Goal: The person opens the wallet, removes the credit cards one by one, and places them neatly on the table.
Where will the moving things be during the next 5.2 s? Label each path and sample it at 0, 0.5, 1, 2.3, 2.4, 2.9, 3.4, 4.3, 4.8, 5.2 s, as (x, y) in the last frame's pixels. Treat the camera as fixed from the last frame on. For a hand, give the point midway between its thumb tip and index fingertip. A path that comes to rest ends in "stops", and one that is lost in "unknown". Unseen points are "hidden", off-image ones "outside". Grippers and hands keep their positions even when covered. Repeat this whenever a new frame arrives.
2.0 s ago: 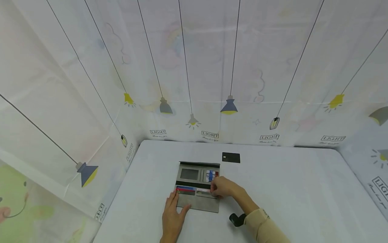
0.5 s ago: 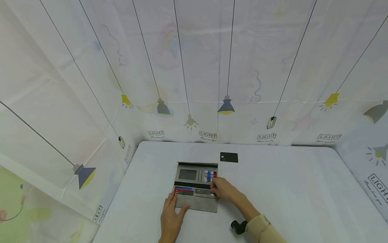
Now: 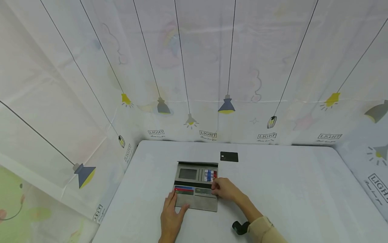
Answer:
black VIP card: (204, 191) (205, 191) (205, 189) (206, 187) (206, 187) (206, 185) (209, 183) (223, 176) (228, 174) (229, 172)
right hand: (217, 189) (217, 187) (217, 186) (219, 184) (219, 184) (219, 183) (222, 181) (237, 173) (242, 171) (243, 168)

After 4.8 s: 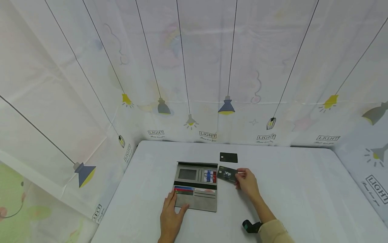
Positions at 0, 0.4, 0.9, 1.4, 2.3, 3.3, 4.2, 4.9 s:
right hand: (241, 171) (242, 169) (242, 167) (241, 167) (240, 166) (241, 166) (239, 167) (227, 178)

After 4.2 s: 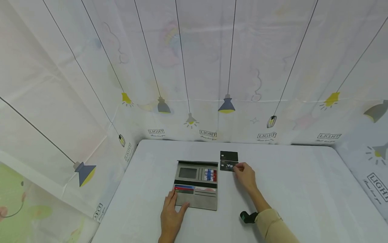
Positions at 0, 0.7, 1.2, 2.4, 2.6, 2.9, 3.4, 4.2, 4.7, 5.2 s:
right hand: (239, 166) (227, 177) (220, 184) (217, 188) stops

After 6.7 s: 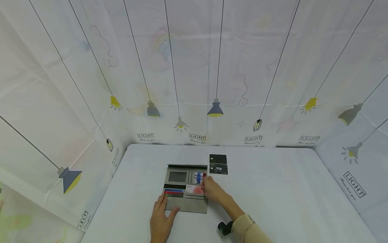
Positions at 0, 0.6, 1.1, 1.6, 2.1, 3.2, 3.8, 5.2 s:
white and red card: (195, 190) (195, 190) (196, 189) (195, 189) (199, 183) (217, 181) stops
right hand: (206, 185) (207, 187) (208, 186) (208, 183) (212, 178) (230, 176) (233, 175) (233, 176)

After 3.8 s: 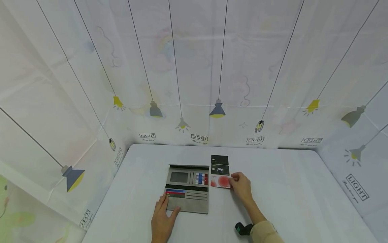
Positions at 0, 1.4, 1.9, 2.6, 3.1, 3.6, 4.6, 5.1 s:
right hand: (235, 176) (235, 177) (232, 176) (219, 175) (208, 177) (201, 181) (191, 194) (190, 194)

